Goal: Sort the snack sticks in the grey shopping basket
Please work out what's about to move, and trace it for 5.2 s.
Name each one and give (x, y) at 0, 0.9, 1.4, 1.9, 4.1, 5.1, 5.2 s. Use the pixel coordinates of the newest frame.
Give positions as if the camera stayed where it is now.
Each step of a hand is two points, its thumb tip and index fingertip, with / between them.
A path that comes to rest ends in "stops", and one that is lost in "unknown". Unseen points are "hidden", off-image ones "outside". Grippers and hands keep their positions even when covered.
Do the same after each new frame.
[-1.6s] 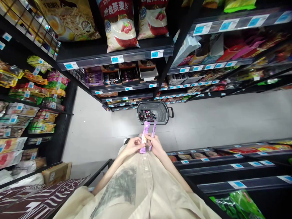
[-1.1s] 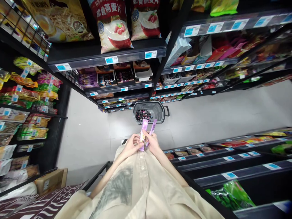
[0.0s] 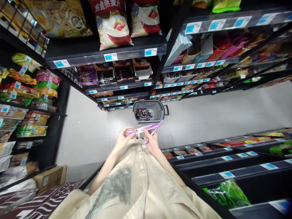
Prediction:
light purple snack stick: (141, 130) (142, 126) (142, 125) (143, 123) hidden hidden hidden
light purple snack stick: (154, 131) (158, 132) (158, 130) (158, 126) (132, 98) (148, 126) (150, 127)
left hand: (136, 133)/(134, 130) (133, 128)/(132, 126) (135, 128)/(134, 126) (136, 130)/(137, 130) unknown
right hand: (143, 130)/(147, 133) (151, 125)/(154, 130) (152, 124)/(153, 128) (151, 121)/(153, 123) (131, 96)/(130, 97) (149, 124)/(146, 127) (150, 125)/(148, 128)

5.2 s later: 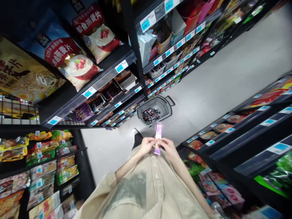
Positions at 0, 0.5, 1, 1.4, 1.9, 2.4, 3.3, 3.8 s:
light purple snack stick: (158, 139) (158, 137) (160, 141) (160, 141) (159, 141) (161, 139) (163, 137) (166, 141)
left hand: (159, 140)/(158, 144) (158, 143)/(158, 142) (160, 145)/(161, 145) (161, 148)/(160, 145) (161, 147)/(160, 145) (160, 146)/(160, 143) (160, 146)/(158, 139) (154, 143)/(157, 139)
right hand: (157, 139)/(157, 142) (158, 139)/(156, 139) (159, 142)/(158, 140) (159, 142)/(157, 140) (161, 140)/(157, 140) (163, 139)/(159, 139) (162, 138)/(161, 138) (157, 142)/(159, 139)

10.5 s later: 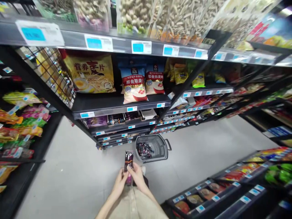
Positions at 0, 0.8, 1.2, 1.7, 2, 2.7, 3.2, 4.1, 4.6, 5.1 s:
black and magenta snack stick: hidden (133, 173) (147, 176) (143, 174) (144, 173) (139, 174) (145, 173) (167, 190) (174, 176) (170, 162)
black and magenta snack stick: (129, 167) (149, 176) (162, 175) (159, 175) (158, 174) (154, 176) (158, 175) (174, 174) (186, 181) (180, 166)
left hand: (128, 171)/(127, 169) (137, 175)/(135, 174) (151, 174)/(150, 173) (153, 182)/(146, 177) (154, 184)/(146, 178) (149, 182)/(141, 179) (154, 181)/(148, 177) (170, 188)/(162, 180) (178, 183)/(170, 178) (172, 164)/(166, 167)
right hand: (128, 166)/(128, 164) (150, 173)/(146, 175) (162, 171)/(159, 170) (156, 174)/(155, 172) (156, 173)/(153, 169) (154, 173)/(150, 171) (160, 176)/(155, 172) (179, 176)/(173, 173) (181, 182)/(179, 178) (175, 164)/(175, 163)

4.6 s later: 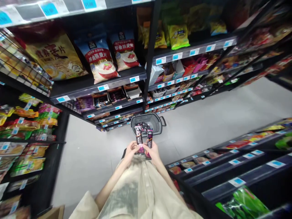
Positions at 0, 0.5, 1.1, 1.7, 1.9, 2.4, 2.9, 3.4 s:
black and magenta snack stick: (140, 141) (140, 131) (137, 113) (136, 112) (136, 112) (135, 112) stops
black and magenta snack stick: (149, 144) (148, 133) (143, 115) (140, 115) (140, 116) (139, 116) stops
left hand: (140, 145)/(139, 143) (140, 132)/(137, 135) (137, 115)/(134, 116) (135, 115)/(133, 114) (134, 116)/(133, 115) (133, 117)/(133, 115) (133, 115)/(132, 115) (133, 114)/(131, 115)
right hand: (143, 144)/(147, 142) (142, 132)/(146, 132) (137, 112)/(142, 115) (135, 112)/(139, 115) (135, 112)/(139, 115) (132, 113)/(137, 116) (132, 114)/(136, 117) (131, 114)/(135, 117)

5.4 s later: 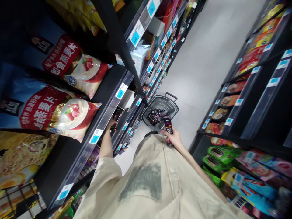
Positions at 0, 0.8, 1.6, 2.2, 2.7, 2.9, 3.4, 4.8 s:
black and magenta snack stick: (169, 130) (170, 130) (173, 130) (176, 131) (187, 137) (196, 142) (205, 160) (180, 137)
left hand: (118, 118)/(116, 116) (119, 116)/(114, 112) (121, 121)/(119, 118) (123, 124)/(124, 122) (155, 131)/(157, 131) (197, 150)/(194, 147) (209, 164)/(204, 166) unknown
right hand: (162, 131)/(165, 129) (168, 125)/(166, 127) (172, 126)/(168, 127) (175, 126)/(172, 127) (188, 132)/(180, 131) (200, 139)/(189, 137) (212, 167)/(207, 168) (178, 133)/(172, 134)

